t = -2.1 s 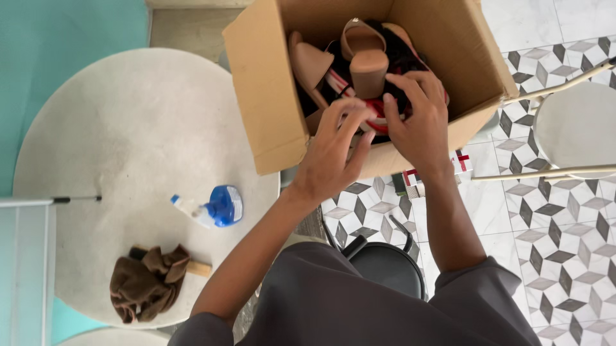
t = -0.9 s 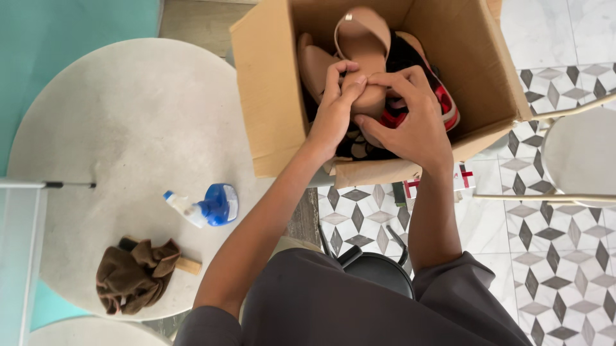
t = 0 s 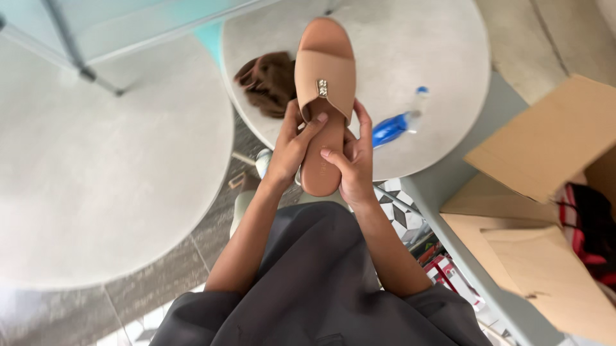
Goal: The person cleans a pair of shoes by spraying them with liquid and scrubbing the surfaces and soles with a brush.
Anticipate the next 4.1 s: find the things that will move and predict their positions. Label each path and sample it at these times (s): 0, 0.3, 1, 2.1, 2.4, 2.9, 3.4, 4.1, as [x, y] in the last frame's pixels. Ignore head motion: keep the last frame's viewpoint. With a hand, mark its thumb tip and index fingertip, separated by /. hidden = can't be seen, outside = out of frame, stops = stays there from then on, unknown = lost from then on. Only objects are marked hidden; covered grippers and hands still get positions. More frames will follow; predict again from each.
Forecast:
tan block-heel sandal: [323, 106] [289, 136] [268, 158] [245, 136] [249, 147] [247, 158] [246, 161] [234, 153]
blue spray bottle: [397, 125] [397, 125] [339, 139] [279, 176] [313, 137] [306, 133] stops
wooden scrub brush: [269, 139] [269, 139] [269, 139] [269, 139] [269, 139] [269, 139] [276, 134] [233, 119]
left hand: [322, 115]/[317, 102] [290, 136]/[298, 135] [273, 154]/[279, 157] [249, 136]/[247, 126] [251, 146]/[252, 141] [251, 156]/[257, 156] [250, 159]/[253, 157] [246, 151]/[247, 146]
right hand: [325, 151]/[356, 100] [297, 167]/[313, 129] [331, 135]/[357, 117] [287, 169]/[293, 172] [332, 120]/[345, 116] [303, 169]/[332, 170] [280, 145]/[292, 123] [268, 150]/[271, 127]

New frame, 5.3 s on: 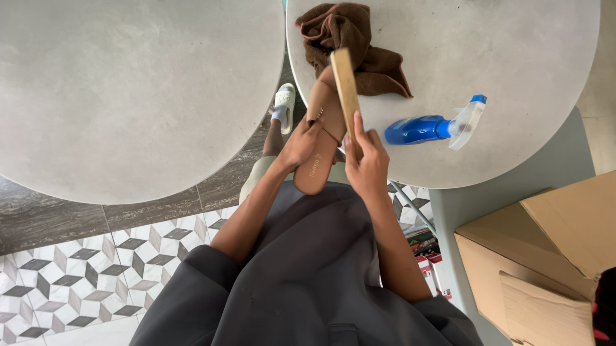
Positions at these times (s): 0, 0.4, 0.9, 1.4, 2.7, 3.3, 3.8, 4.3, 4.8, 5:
tan block-heel sandal: [322, 130] [320, 118] [322, 125] [329, 125] [319, 110] [320, 113] [319, 109] [319, 116] [315, 117] [308, 111]
wooden scrub brush: [347, 98] [353, 107] [347, 104] [348, 88] [356, 129] [346, 107] [342, 115] [356, 125] [353, 112] [339, 119]
left hand: [323, 115]/[324, 108] [317, 106]/[321, 106] [335, 122]/[326, 106] [338, 126]/[325, 108] [324, 103]/[318, 92] [310, 100]/[313, 94] [302, 95]/[313, 95] [317, 119]/[320, 107] [321, 113]/[326, 118] [314, 102]/[316, 106]
right hand: [348, 138]/[357, 112] [349, 148]/[361, 119] [347, 146]/[356, 117] [350, 133]/[358, 102] [352, 172]/[364, 133] [347, 153]/[354, 111] [343, 159]/[351, 118] [354, 173]/[361, 132] [348, 156]/[357, 118] [338, 166]/[347, 127]

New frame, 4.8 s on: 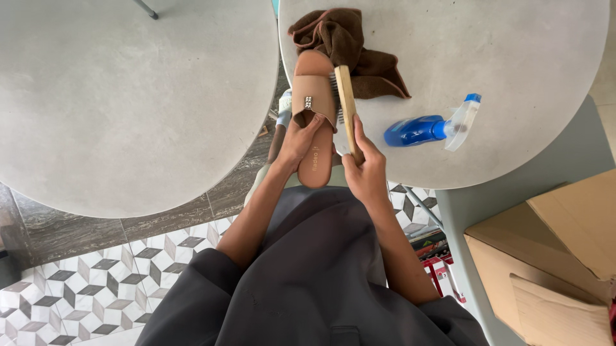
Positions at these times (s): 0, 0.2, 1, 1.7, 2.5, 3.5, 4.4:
wooden scrub brush: [348, 111] [335, 119] [345, 101] [353, 121] [346, 122] [349, 113] [353, 103]
left hand: [320, 113]/[326, 117] [313, 103]/[316, 106] [323, 107]/[326, 111] [325, 109]/[316, 104] [331, 118]/[310, 102] [327, 106]/[328, 113] [310, 104]/[329, 116]
right hand: [350, 155]/[356, 116] [340, 166]/[347, 126] [346, 145]/[356, 105] [358, 160]/[361, 119] [363, 163]/[354, 119] [355, 156]/[359, 115] [357, 148]/[366, 109]

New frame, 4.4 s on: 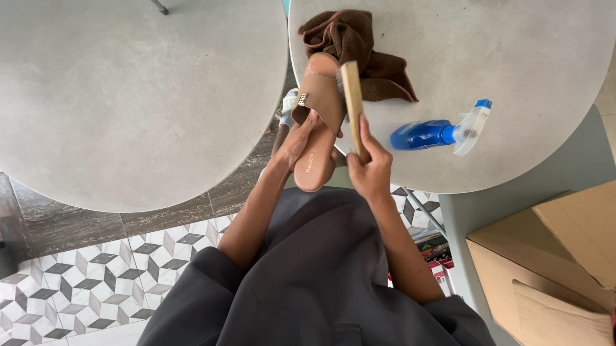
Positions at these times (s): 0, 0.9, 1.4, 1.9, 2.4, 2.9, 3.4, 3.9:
tan block-heel sandal: [320, 120] [321, 119] [324, 115] [317, 115] [323, 111] [324, 105] [325, 113] [320, 114]
wooden scrub brush: [355, 109] [348, 116] [352, 123] [345, 131] [356, 117] [336, 131] stops
left hand: [312, 108]/[330, 120] [329, 113]/[329, 120] [335, 112]/[328, 106] [326, 107]/[320, 101] [321, 126]/[310, 87] [319, 130]/[308, 81] [321, 136]/[309, 86] [314, 130]/[312, 99]
right hand: [358, 153]/[367, 114] [351, 160]/[361, 121] [354, 168]/[364, 127] [349, 174]/[358, 135] [353, 165]/[369, 125] [343, 166]/[352, 131] [345, 171]/[348, 134] [340, 174]/[344, 137]

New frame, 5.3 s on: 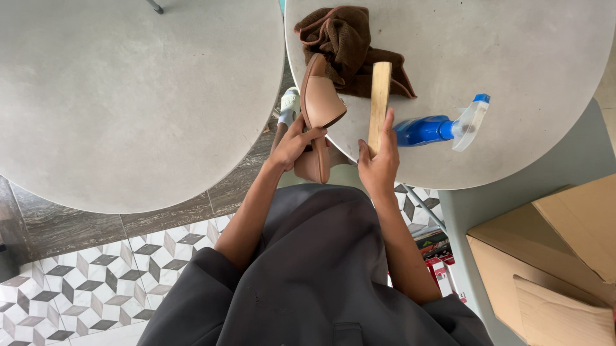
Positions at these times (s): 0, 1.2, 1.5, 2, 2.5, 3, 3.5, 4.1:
tan block-heel sandal: [319, 115] [388, 120] [387, 110] [378, 112] [374, 113] [365, 103] [356, 115] [339, 114]
blue spray bottle: [439, 129] [450, 147] [435, 171] [433, 167] [432, 162] [426, 167] [452, 139] [452, 136]
wooden scrub brush: [379, 108] [376, 94] [376, 94] [376, 94] [376, 94] [376, 94] [376, 94] [378, 113]
left hand: [324, 130]/[322, 116] [390, 133]/[389, 117] [391, 124]/[389, 110] [382, 126]/[379, 107] [373, 130]/[376, 112] [367, 121]/[372, 110] [361, 131]/[357, 110] [335, 121]/[343, 115]
right hand: [361, 142]/[386, 110] [430, 130]/[454, 117] [411, 152]/[414, 160] [401, 146]/[408, 159] [399, 139]/[410, 156] [394, 148]/[403, 159] [421, 124]/[473, 117] [366, 147]/[383, 130]

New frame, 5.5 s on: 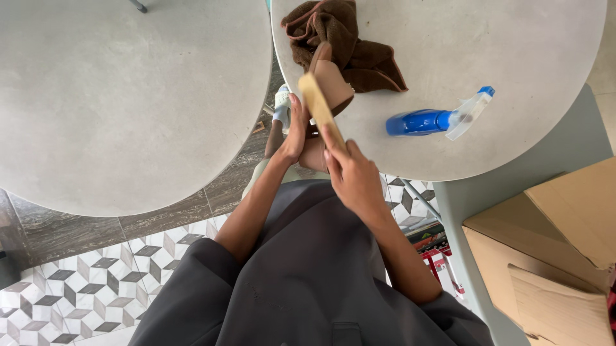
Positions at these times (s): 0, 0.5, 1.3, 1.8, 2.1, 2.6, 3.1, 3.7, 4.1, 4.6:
tan block-heel sandal: [327, 104] [328, 109] [330, 116] [328, 109] [314, 101] [317, 103] [317, 108] [312, 107] stops
wooden scrub brush: [322, 115] [323, 120] [349, 69] [337, 93] [326, 114] [341, 96] [340, 93] [337, 110] [335, 104] [325, 110]
left hand: [290, 98]/[305, 92] [300, 109]/[308, 95] [326, 122]/[313, 92] [317, 107]/[314, 87] [303, 99]/[297, 81] [306, 106]/[306, 86] [312, 115]/[309, 99] [298, 103]/[312, 93] [290, 97]/[318, 107] [282, 95]/[305, 96]
right hand: [327, 150]/[328, 119] [327, 156]/[328, 122] [347, 109]/[357, 78] [334, 140]/[340, 111] [327, 154]/[330, 125] [339, 141]/[346, 113] [335, 133]/[349, 98] [340, 149]/[348, 114] [338, 141]/[346, 107] [332, 144]/[340, 112]

